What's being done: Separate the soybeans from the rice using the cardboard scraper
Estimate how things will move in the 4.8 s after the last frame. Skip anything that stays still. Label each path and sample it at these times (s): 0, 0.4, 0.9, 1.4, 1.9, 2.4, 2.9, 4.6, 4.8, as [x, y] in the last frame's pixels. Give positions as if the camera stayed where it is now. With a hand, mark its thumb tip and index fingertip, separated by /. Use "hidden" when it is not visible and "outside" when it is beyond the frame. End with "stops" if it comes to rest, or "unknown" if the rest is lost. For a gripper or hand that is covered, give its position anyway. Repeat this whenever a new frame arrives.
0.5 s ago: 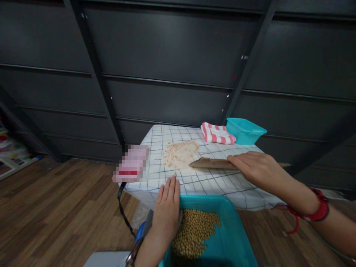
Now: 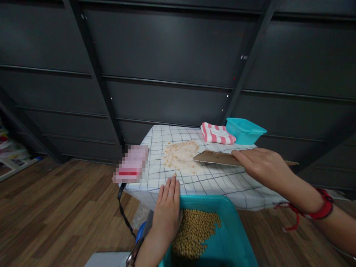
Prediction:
brown cardboard scraper: [236, 159] [237, 163] [237, 161] [246, 161] [261, 171] [262, 176] hidden [241, 179] [240, 180]
right hand: [242, 156]/[235, 157] [244, 162]/[233, 163] [244, 158]/[234, 159] [251, 157]/[241, 158] [273, 168]/[255, 168] [279, 177]/[257, 176] unknown

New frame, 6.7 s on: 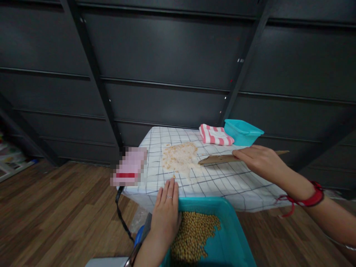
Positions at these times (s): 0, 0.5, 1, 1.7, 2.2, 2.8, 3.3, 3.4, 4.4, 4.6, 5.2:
brown cardboard scraper: [237, 157] [248, 167] [259, 176] [259, 194] [260, 183] [241, 162] [248, 173] [251, 178] [260, 196] [252, 161] [242, 158]
right hand: [244, 155]/[234, 157] [263, 163]/[248, 164] [279, 174]/[260, 174] [281, 201]/[262, 201] [284, 185]/[264, 184] [248, 157]/[238, 158] [263, 171]/[247, 171] [267, 176]/[251, 179] [279, 200]/[261, 198] [265, 159]/[252, 159] [251, 154]/[240, 156]

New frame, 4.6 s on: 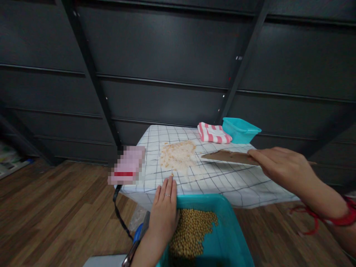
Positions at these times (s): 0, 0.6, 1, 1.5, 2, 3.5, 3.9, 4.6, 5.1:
brown cardboard scraper: [249, 158] [240, 155] [245, 160] [258, 176] [260, 181] [218, 125] [220, 132] [254, 140] [248, 161]
left hand: [171, 205]/[175, 182] [171, 204]/[175, 181] [172, 205]/[176, 182] [172, 205]/[176, 181] [171, 205]/[175, 181] [168, 206]/[177, 180] [174, 208]/[181, 180] [178, 203]/[187, 179] [178, 203]/[186, 180]
right hand: [262, 155]/[249, 156] [248, 151]/[237, 153] [256, 158]/[243, 159] [277, 175]/[259, 175] [277, 186]/[258, 187] [221, 123]/[211, 119] [223, 130]/[212, 124] [265, 140]/[251, 140] unknown

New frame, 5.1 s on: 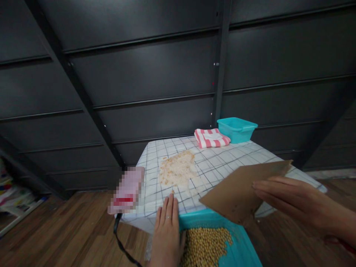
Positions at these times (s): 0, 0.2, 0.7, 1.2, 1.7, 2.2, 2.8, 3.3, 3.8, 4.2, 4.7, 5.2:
brown cardboard scraper: [227, 172] [227, 181] [223, 190] [202, 158] [172, 151] [165, 157] [169, 166] [177, 165] [177, 164] [183, 172] [184, 175] [180, 173]
left hand: [174, 227]/[177, 200] [173, 228]/[176, 200] [169, 230]/[172, 201] [164, 233]/[168, 201] [162, 232]/[163, 200] [162, 226]/[154, 202] [159, 227]/[152, 204] [157, 226]/[151, 204] [155, 227]/[150, 205] [155, 227]/[150, 205] [157, 226]/[152, 204] [156, 226]/[151, 202]

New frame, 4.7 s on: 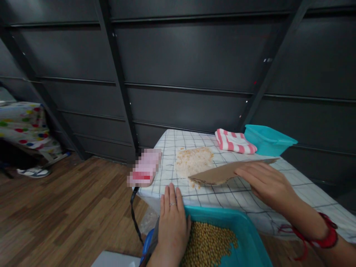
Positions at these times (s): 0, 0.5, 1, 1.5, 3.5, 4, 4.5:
brown cardboard scraper: [231, 171] [227, 169] [225, 170] [235, 177] hidden hidden [221, 184]
right hand: [252, 174]/[234, 174] [244, 170]/[228, 171] [244, 172]/[228, 171] [261, 183]/[239, 181] unknown

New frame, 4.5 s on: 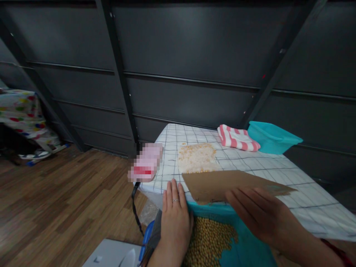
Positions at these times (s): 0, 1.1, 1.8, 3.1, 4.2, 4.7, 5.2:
brown cardboard scraper: [233, 185] [234, 169] [244, 176] [250, 176] [244, 177] [244, 183] [257, 180]
right hand: [243, 205]/[223, 199] [244, 171]/[233, 172] [262, 179]/[246, 182] [269, 180]/[251, 181] [257, 182]/[243, 185] [265, 187]/[247, 192] [287, 185]/[260, 184]

